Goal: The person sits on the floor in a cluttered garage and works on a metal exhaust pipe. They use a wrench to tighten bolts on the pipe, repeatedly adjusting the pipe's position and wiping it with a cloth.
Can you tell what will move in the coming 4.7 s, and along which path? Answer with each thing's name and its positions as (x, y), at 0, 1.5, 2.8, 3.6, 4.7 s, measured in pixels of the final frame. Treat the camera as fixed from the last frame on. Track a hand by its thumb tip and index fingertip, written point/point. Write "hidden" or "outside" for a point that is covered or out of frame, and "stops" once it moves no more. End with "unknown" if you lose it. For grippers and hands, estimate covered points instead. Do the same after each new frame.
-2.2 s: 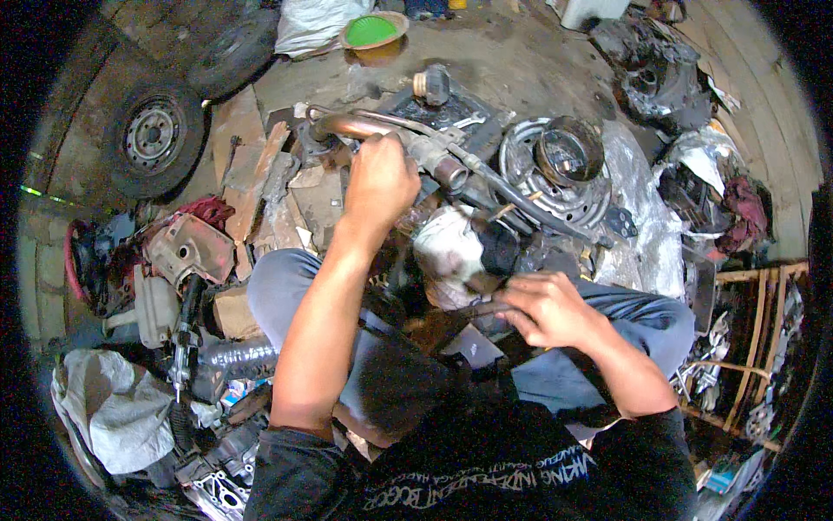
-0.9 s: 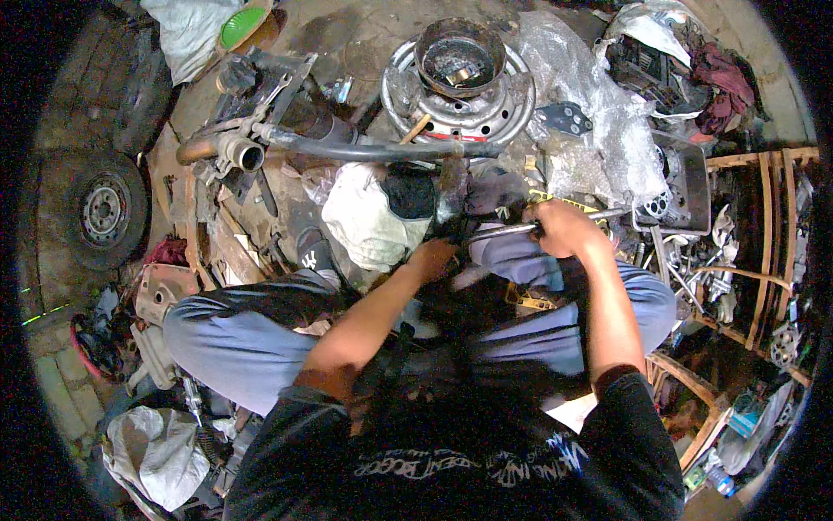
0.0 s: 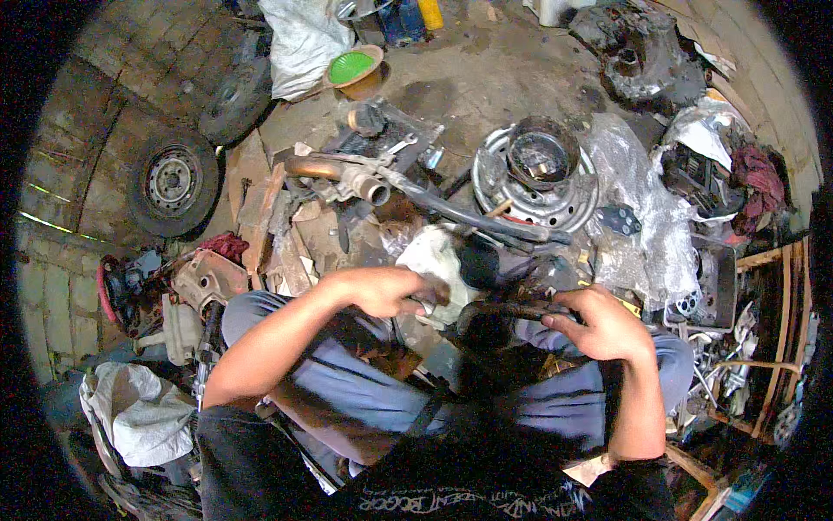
L-shaped metal socket wrench: (521, 311) (388, 171) (401, 208) (467, 194) (446, 251)
metal pipe with bracket and hose: (341, 175) (341, 175) (341, 175) (352, 160) (346, 163)
left hand: (426, 315)/(438, 300) (314, 163)/(350, 173) (311, 144)/(333, 148) (370, 210)/(358, 163) (365, 210)/(360, 177)
right hand: (552, 320)/(555, 312) (404, 214)/(396, 171) (328, 140)/(342, 135) (355, 157)/(376, 151) (354, 185)/(370, 176)

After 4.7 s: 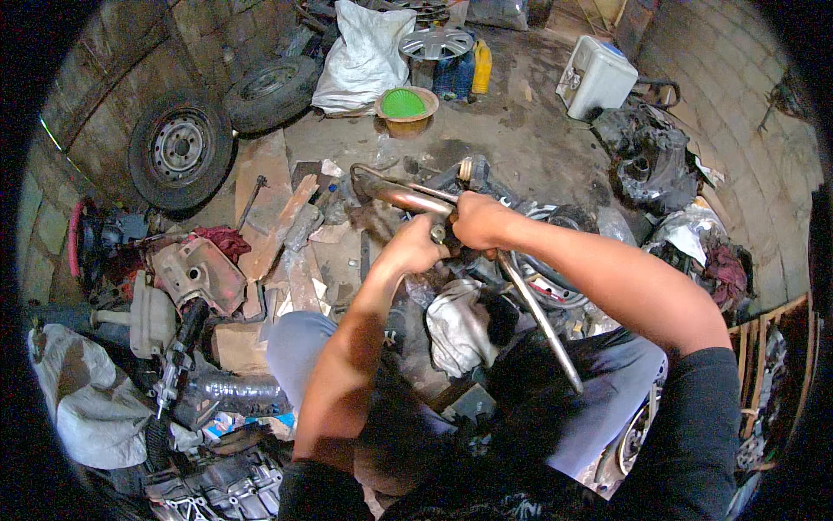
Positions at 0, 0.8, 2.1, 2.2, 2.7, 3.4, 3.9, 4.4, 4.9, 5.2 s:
L-shaped metal socket wrench: (531, 306) (563, 237) (499, 145) (472, 161) (564, 229) (559, 264) (539, 183) (448, 149) (470, 161) (488, 199)
left hand: (453, 254)/(448, 222) (468, 250)/(456, 218) (469, 251)/(461, 220) (467, 254)/(461, 226) (470, 251)/(467, 231) (461, 246)/(458, 237) stops
right hand: (460, 230)/(468, 226) (466, 230)/(485, 228) (488, 218)/(474, 212) (472, 219)/(462, 209) (469, 230)/(484, 218) (460, 232)/(483, 223) (482, 238)/(483, 226) (477, 227)/(470, 220) (485, 217)/(476, 208) (478, 219)/(488, 209)

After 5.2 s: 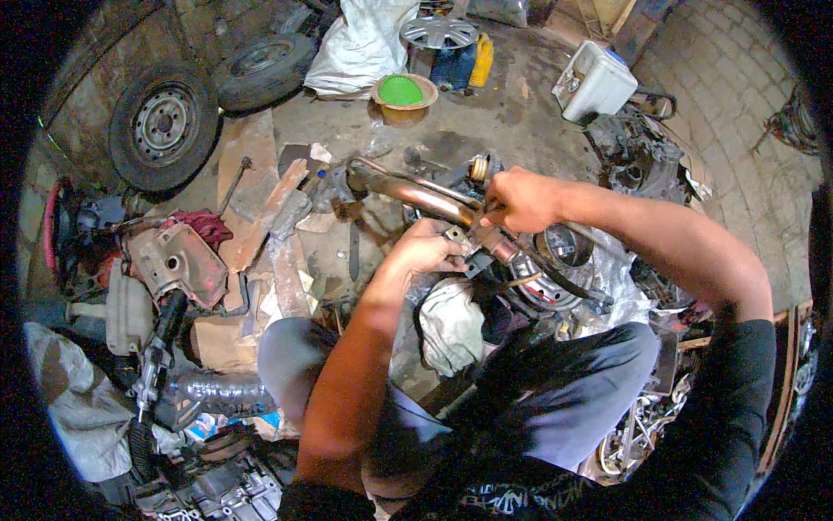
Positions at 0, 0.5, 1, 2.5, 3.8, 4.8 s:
L-shaped metal socket wrench: (501, 202) (581, 257) (564, 268) hidden (519, 277) (510, 280)
left hand: (466, 246)/(466, 235) (464, 248)/(463, 237) (465, 247)/(465, 238) (457, 235)/(466, 216) (475, 229)/(465, 214) (474, 243)/(476, 215)
right hand: (490, 222)/(500, 212) (480, 228)/(489, 222) (467, 243)/(481, 231) (424, 210)/(482, 187) (545, 364)/(551, 303) (533, 369)/(543, 304)

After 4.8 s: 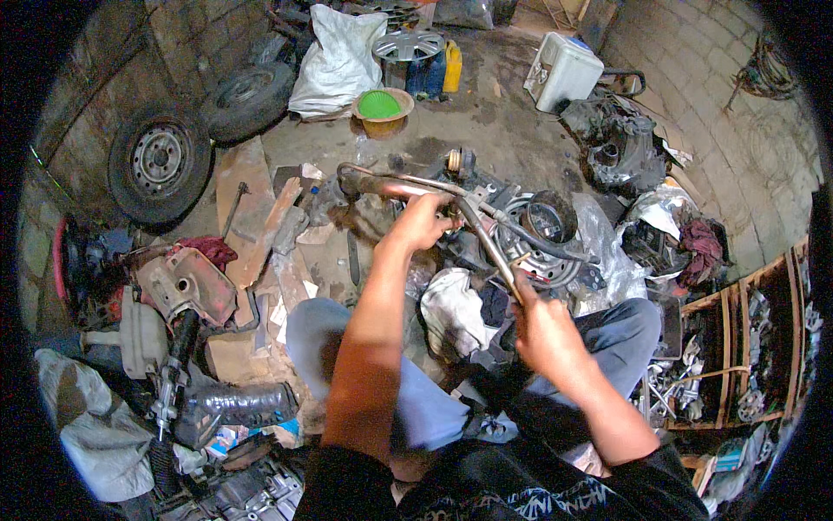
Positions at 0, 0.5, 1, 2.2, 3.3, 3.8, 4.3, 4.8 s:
L-shaped metal socket wrench: (492, 250) (513, 216) (497, 194) (474, 168) (493, 178) (501, 182) (516, 201) (506, 231)
metal pipe with bracket and hose: (416, 191) (428, 195) (429, 198) (432, 197) (422, 193) stops
left hand: (457, 226)/(456, 202) (459, 221)/(450, 205) (460, 219)/(451, 210) (462, 226)/(454, 209) (455, 217)/(443, 202) (452, 213)/(443, 199) stops
right hand: (527, 330)/(526, 267) (573, 252)/(549, 219) (561, 185)/(536, 174) (507, 127)/(499, 123) (543, 164)/(537, 154) (553, 184)/(549, 173) (578, 234)/(572, 217) (570, 291)/(552, 244)

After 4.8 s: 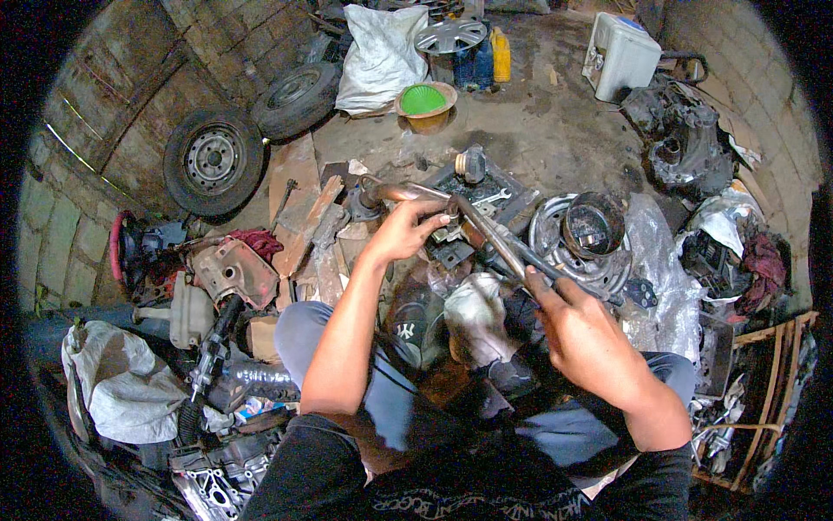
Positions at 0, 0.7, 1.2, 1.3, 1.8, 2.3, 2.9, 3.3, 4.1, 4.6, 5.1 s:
L-shaped metal socket wrench: (500, 247) (476, 267) (503, 225) (501, 220) (477, 185) (443, 182) (469, 152) (515, 180) (530, 215) (508, 238) (508, 233)
left hand: (448, 221)/(447, 211) (443, 236)/(440, 215) (446, 243)/(439, 221) (447, 244)/(438, 225) (453, 246)/(446, 231) (458, 247)/(450, 237) (458, 236)/(454, 218) (456, 226)/(450, 210) (454, 225)/(436, 201) (462, 234)/(450, 211) (458, 230)/(450, 211)
right hand: (558, 330)/(541, 271) (529, 353)/(513, 293) (594, 252)/(560, 221) (591, 230)/(562, 211) (520, 148)/(505, 146) (446, 139)/(433, 138) (516, 110)/(501, 102) (586, 217)/(587, 202) (583, 261)/(589, 253) (563, 279)/(563, 255) (573, 279)/(568, 248)

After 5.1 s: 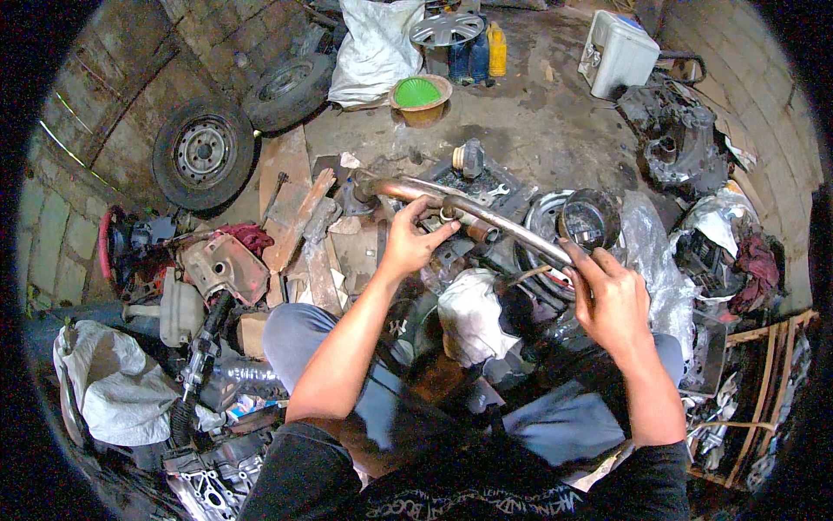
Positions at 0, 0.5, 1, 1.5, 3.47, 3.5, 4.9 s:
L-shaped metal socket wrench: (510, 229) (510, 233) (502, 238) (497, 232) (510, 214) (510, 214) (490, 142)
left hand: (457, 225)/(449, 206) (449, 225)/(450, 212) (443, 220)/(444, 207) (441, 220)/(441, 213) (451, 228)/(441, 204) (452, 224)/(443, 202) (459, 171)/(465, 191)
right hand: (575, 278)/(570, 246) (565, 281)/(565, 257) (552, 295)/(555, 271) (556, 289)/(554, 261) (581, 230)/(570, 216) (581, 229)/(569, 214) (475, 252)/(484, 227)

